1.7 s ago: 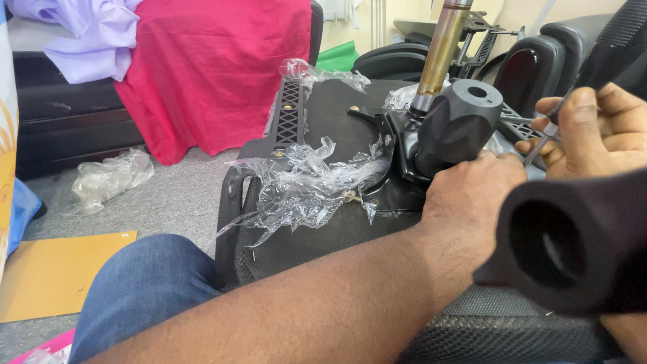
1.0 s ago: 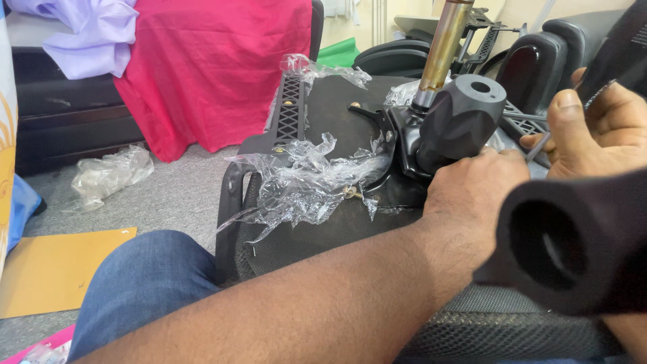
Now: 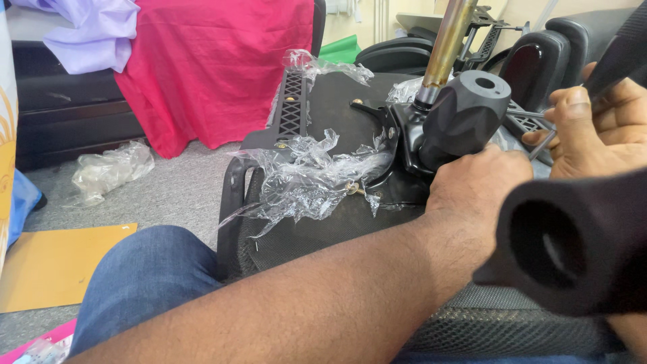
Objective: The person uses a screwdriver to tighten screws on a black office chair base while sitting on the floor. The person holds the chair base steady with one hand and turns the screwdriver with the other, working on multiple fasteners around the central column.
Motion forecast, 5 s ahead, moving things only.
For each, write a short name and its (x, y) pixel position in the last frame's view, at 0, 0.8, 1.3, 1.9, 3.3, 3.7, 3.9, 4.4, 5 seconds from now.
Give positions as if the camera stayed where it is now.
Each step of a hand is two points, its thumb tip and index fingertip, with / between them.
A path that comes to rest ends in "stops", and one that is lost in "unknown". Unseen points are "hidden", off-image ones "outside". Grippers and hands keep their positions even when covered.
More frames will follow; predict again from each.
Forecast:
black-handled screwdriver: (600, 77) (585, 73) (589, 71) (590, 76) (578, 63) (578, 66) (577, 69) (587, 74) (592, 70)
left hand: (524, 205)/(511, 192) (525, 208)/(513, 189) (521, 206)/(507, 195) (524, 199)/(506, 187) stops
right hand: (572, 92)/(578, 88) (583, 91)/(571, 79) (582, 87)/(581, 87) (589, 89)/(582, 82) (571, 90)/(572, 92) (578, 84)/(581, 82) (575, 80)/(570, 84) (570, 89)/(564, 82) (575, 88)/(579, 70)

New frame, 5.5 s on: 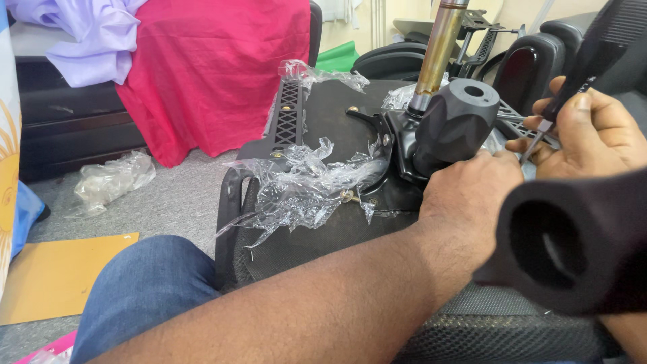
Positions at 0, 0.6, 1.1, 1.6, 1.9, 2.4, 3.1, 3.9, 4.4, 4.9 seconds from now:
black-handled screwdriver: (579, 76) (579, 79) (573, 78) (565, 77) stops
left hand: (516, 204)/(498, 190) (521, 210)/(502, 203) (517, 206)/(503, 195) (515, 208)/(500, 197) (516, 207)/(501, 193) (515, 201)/(501, 190) stops
right hand: (583, 92)/(557, 91) (561, 94)/(568, 83) (554, 97)/(561, 76) (546, 98)/(550, 85) (559, 99)/(554, 82) (565, 97)/(552, 81) (555, 100)/(551, 88) (545, 97)/(550, 89) (558, 95)/(557, 90) (552, 93)/(546, 92)

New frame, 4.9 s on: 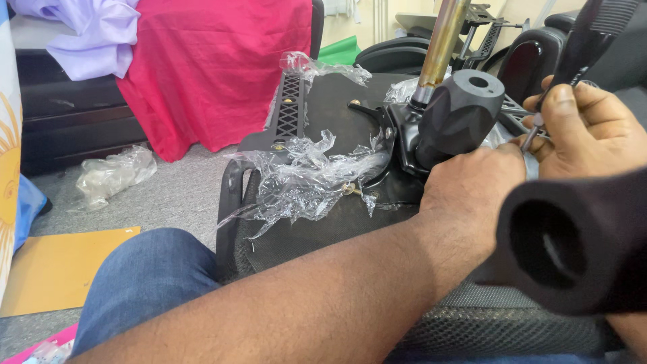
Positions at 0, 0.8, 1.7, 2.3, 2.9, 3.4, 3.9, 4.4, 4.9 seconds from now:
black-handled screwdriver: (569, 69) (568, 70) (568, 68) (566, 68) (570, 75) (581, 75) stops
left hand: (517, 195)/(503, 182) (521, 201)/(504, 185) (517, 202)/(503, 190) (520, 198)/(504, 186) (517, 200)/(504, 190) (524, 202)/(506, 191) (517, 200)/(504, 188) (523, 194)/(508, 175) (519, 200)/(507, 195)
right hand: (557, 86)/(550, 85) (569, 91)/(553, 93) (552, 94)/(547, 86) (553, 90)/(551, 82) (570, 94)/(544, 102) (574, 92)/(571, 84) (549, 94)/(564, 74) (555, 96)/(566, 83) (554, 96)/(565, 82)

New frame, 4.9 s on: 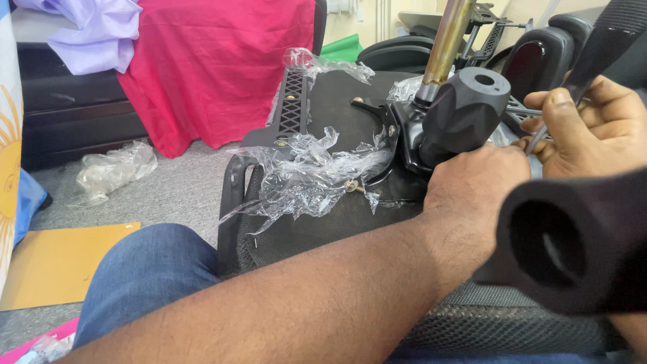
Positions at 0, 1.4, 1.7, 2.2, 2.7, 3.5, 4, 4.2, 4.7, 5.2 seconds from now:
left hand: (522, 200)/(509, 194) (520, 202)/(508, 194) (520, 200)/(506, 197) (528, 202)/(508, 197) (524, 192)/(509, 179) (521, 197)/(507, 186) (522, 201)/(506, 197) (520, 200)/(505, 195) (528, 198)/(509, 190) (524, 202)/(506, 187)
right hand: (559, 94)/(571, 80) (573, 91)/(569, 82) (569, 91)/(560, 79) (576, 90)/(560, 75) (566, 92)/(559, 80) (570, 90)/(564, 84) (587, 91)/(577, 84) (585, 88)/(565, 81) (575, 90)/(573, 74) (573, 92)/(572, 77)

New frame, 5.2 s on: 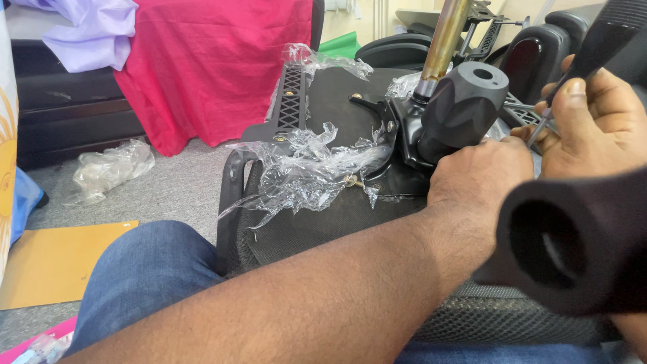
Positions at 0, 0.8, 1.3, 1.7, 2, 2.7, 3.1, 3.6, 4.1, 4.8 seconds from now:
black-handled screwdriver: (583, 67) (580, 63) (579, 61) (581, 69) (597, 65) (596, 64) (586, 58) (588, 62) (588, 66) (584, 61)
left hand: (523, 196)/(505, 182) (523, 196)/(505, 181) (534, 205)/(507, 188) (524, 193)/(507, 186) (535, 198)/(508, 185) (524, 190)/(506, 179) (523, 192)/(506, 189) (526, 193)/(506, 186) (525, 193)/(506, 183) (517, 185)/(506, 165)
right hand: (571, 85)/(571, 71) (562, 84)/(552, 78) (587, 76)/(554, 81) (601, 85)/(553, 83) (588, 86)/(552, 88) (577, 80)/(567, 84) (582, 72)/(554, 78) (580, 80)/(548, 73) (575, 79)/(560, 78) (563, 77)/(561, 77)

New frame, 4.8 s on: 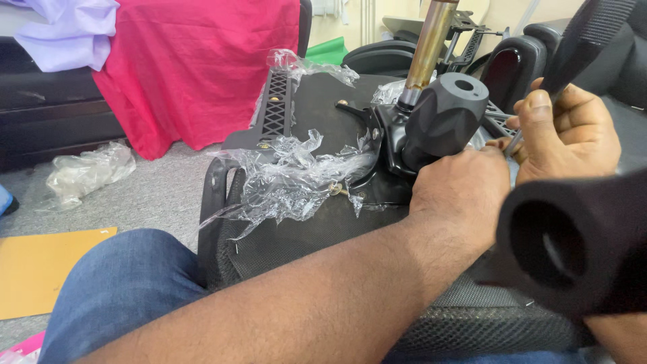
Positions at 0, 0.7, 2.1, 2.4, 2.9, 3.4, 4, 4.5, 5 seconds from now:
black-handled screwdriver: (559, 74) (570, 70) (553, 78) (557, 79) (554, 79) (553, 76) (550, 77) (582, 91) (579, 87)
left hand: (499, 194)/(488, 173) (498, 190)/(490, 180) (501, 195)/(489, 186) (499, 194)/(488, 187) (500, 201)/(486, 196) (503, 197)/(488, 190) (508, 200)/(491, 187) (501, 202)/(488, 195) (506, 207)/(487, 200)
right hand: (540, 89)/(538, 89) (554, 93)/(549, 82) (548, 99)/(543, 82) (543, 101)/(547, 88) (536, 93)/(541, 86) (542, 94)/(549, 81) (549, 93)/(547, 91) (591, 112)/(573, 98) (590, 110)/(563, 104)

